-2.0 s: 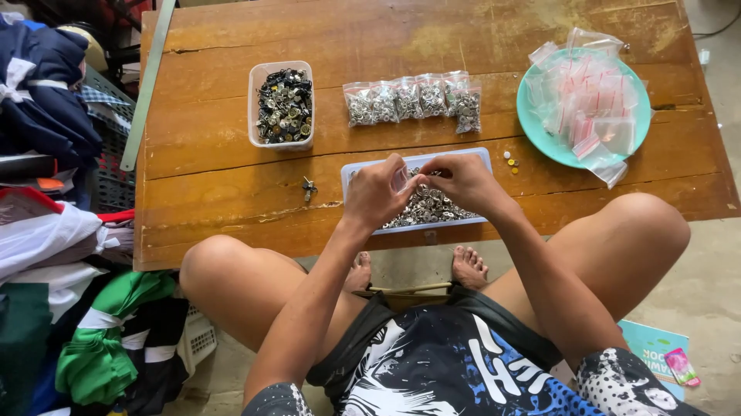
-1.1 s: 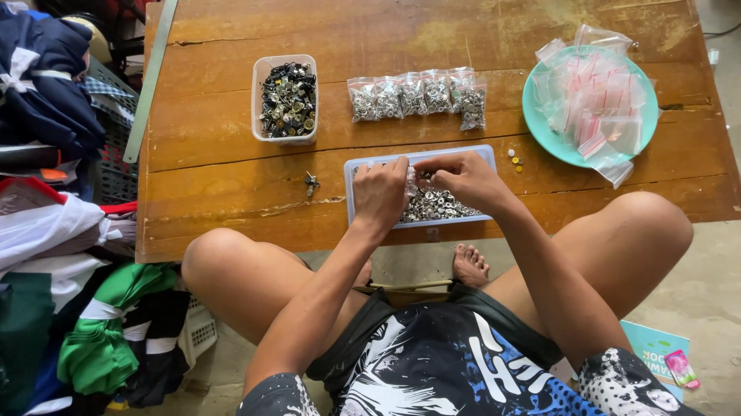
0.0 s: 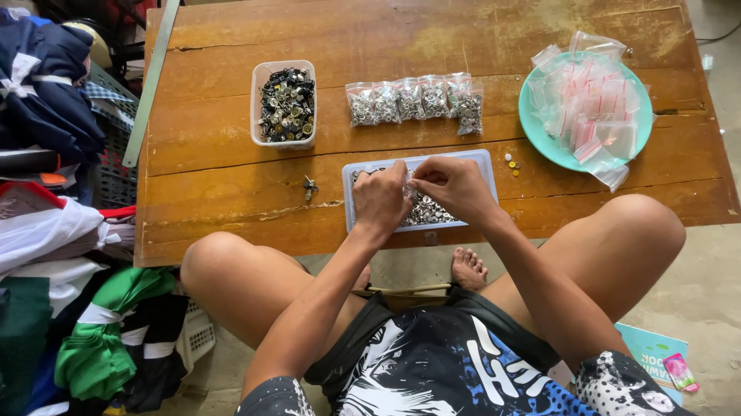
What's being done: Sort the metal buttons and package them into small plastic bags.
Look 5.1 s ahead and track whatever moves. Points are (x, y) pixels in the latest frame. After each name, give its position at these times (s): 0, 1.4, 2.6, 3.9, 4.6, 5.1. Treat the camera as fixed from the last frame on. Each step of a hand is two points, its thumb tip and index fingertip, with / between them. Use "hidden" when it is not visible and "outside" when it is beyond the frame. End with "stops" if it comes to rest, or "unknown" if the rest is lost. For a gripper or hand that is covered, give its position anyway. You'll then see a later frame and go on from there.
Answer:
left hand: (409, 181)/(403, 179) (432, 196)/(426, 174) (421, 193)/(413, 166) (420, 195)/(410, 175) stops
right hand: (416, 184)/(412, 175) (439, 170)/(422, 165) (432, 189)/(428, 185) (432, 183)/(417, 171) (425, 176)/(418, 166) (427, 178)/(421, 166)

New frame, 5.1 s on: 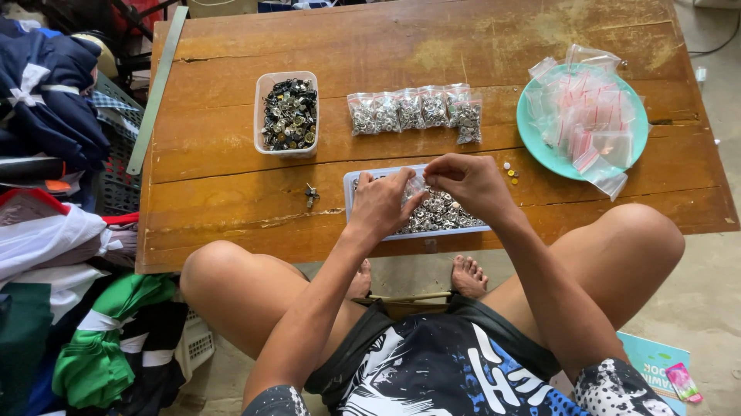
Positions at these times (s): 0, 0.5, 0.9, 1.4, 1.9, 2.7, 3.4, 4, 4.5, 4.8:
small clear zip bag: (416, 185) (411, 186) (409, 182) (405, 182) (405, 181) (404, 171) (411, 186) (415, 183) (415, 178) (403, 182)
left hand: (423, 197)/(413, 178) (422, 194)/(411, 178) (415, 191)/(407, 178) (412, 190)/(401, 181) (421, 188)/(409, 171) (419, 183)/(400, 152) (425, 191)/(416, 176) (424, 192)/(415, 178) (425, 187)/(411, 177) (423, 187)/(407, 164)
right hand: (429, 182)/(424, 170) (436, 170)/(434, 158) (415, 200)/(413, 182) (415, 201)/(416, 199) (422, 194)/(415, 193) (448, 180)/(427, 166) (446, 178)/(422, 170) (426, 179)/(420, 160) (425, 173)/(429, 160) (433, 187)/(433, 169)

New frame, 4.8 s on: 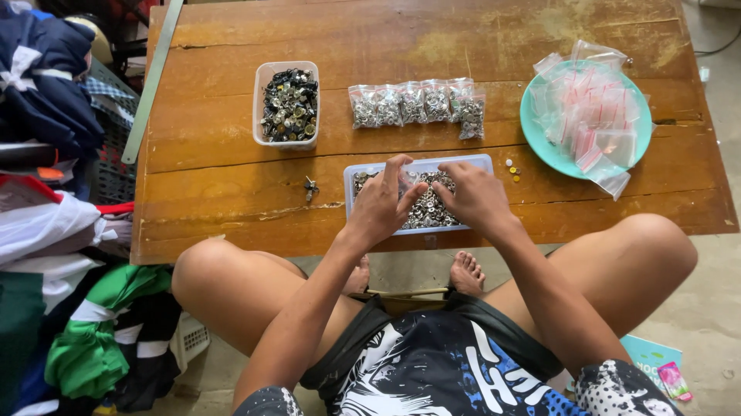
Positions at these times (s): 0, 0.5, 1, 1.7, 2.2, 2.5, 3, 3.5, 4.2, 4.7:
small clear zip bag: (406, 180) (413, 184) (400, 173) (416, 180) (422, 187) (426, 186) (426, 185) (426, 186) (423, 188) (422, 192)
left hand: (427, 186)/(411, 163) (430, 192)/(420, 167) (419, 180)/(417, 152) (426, 191)/(422, 161) (433, 200)/(431, 170) (433, 199)/(432, 171) (435, 196)/(430, 169) (434, 194)/(431, 169) (440, 197)/(432, 177) (439, 199)/(431, 177)
right hand: (436, 187)/(437, 168) (431, 194)/(429, 189) (432, 178)/(430, 167) (434, 180)/(426, 167) (436, 182)/(425, 172) (438, 178)/(432, 184) (439, 182)/(434, 182) (437, 189)/(435, 187) (431, 184)/(425, 172) (433, 191)/(429, 175)

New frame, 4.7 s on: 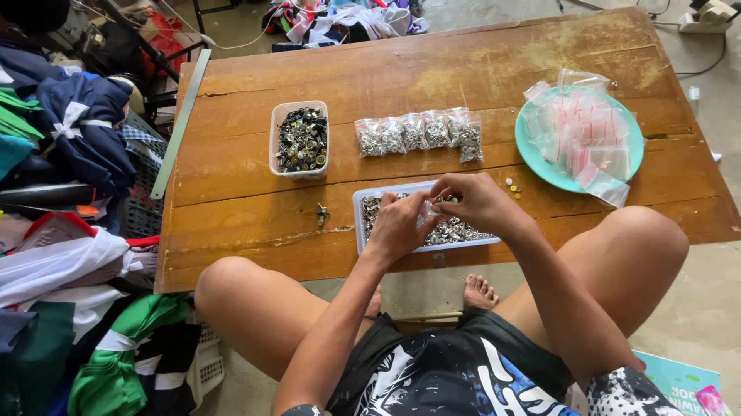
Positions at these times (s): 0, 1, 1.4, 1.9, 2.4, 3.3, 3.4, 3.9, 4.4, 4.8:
small clear zip bag: (425, 213) (426, 212) (429, 212) (425, 211) (383, 192) (390, 199) (393, 200) (401, 203) (406, 207) (412, 207)
left hand: (441, 218)/(432, 198) (444, 220)/(431, 199) (447, 220)/(432, 201) (442, 216)/(428, 203) (396, 181)/(389, 179) (410, 201)/(391, 187) (412, 201)/(396, 189) (417, 207)/(407, 192) (421, 211)/(409, 198) (424, 213)/(411, 197)
right hand: (434, 210)/(429, 196) (440, 206)/(425, 195) (448, 203)/(433, 197) (440, 204)/(429, 194) (442, 212)/(440, 197) (447, 205)/(445, 200) (452, 204)/(448, 199) (443, 213)/(438, 207) (443, 208)/(436, 197) (442, 206)/(437, 198)

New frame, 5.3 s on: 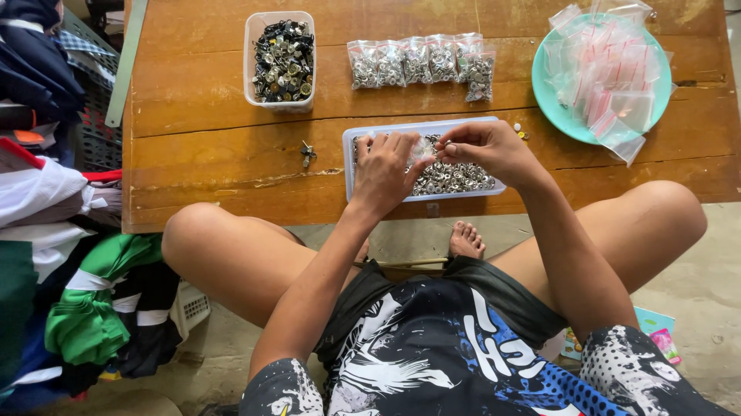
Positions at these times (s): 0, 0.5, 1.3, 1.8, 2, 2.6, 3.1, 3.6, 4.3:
small clear zip bag: (420, 151) (422, 155) (416, 156) (383, 142) (391, 141) (411, 149) (422, 158) (420, 160) (410, 153)
left hand: (432, 160)/(418, 140) (432, 167)/(420, 143) (431, 160)/(416, 148) (406, 142)/(389, 134) (396, 160)/(390, 133) (425, 160)/(415, 139) (431, 167)/(424, 153) (431, 170)/(421, 150) (422, 170)/(417, 133)
right hand: (444, 150)/(439, 138) (450, 152)/(433, 138) (429, 150)/(426, 137) (429, 159)/(422, 145) (430, 161)/(424, 155) (441, 152)/(436, 140) (438, 153)/(433, 140) (449, 152)/(433, 141) (449, 132)/(445, 123)

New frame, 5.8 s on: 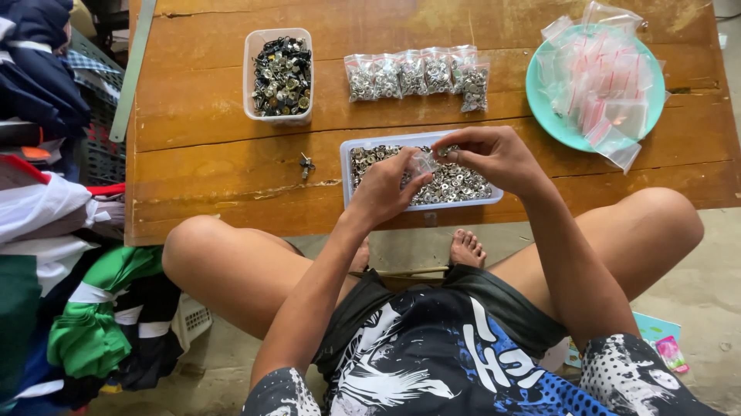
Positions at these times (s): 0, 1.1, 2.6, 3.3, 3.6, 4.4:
small clear zip bag: (420, 164) (411, 163) (406, 159) (424, 166) (423, 167) (403, 151)
left hand: (429, 180)/(423, 159) (429, 170)/(425, 165) (428, 167)/(414, 154) (435, 177)/(428, 168) (437, 177)/(432, 167) (423, 163)/(415, 139)
right hand: (446, 159)/(438, 142) (458, 144)/(445, 136) (447, 155)/(441, 141) (455, 153)/(433, 145) (437, 156)/(428, 149) (427, 177)/(423, 164)

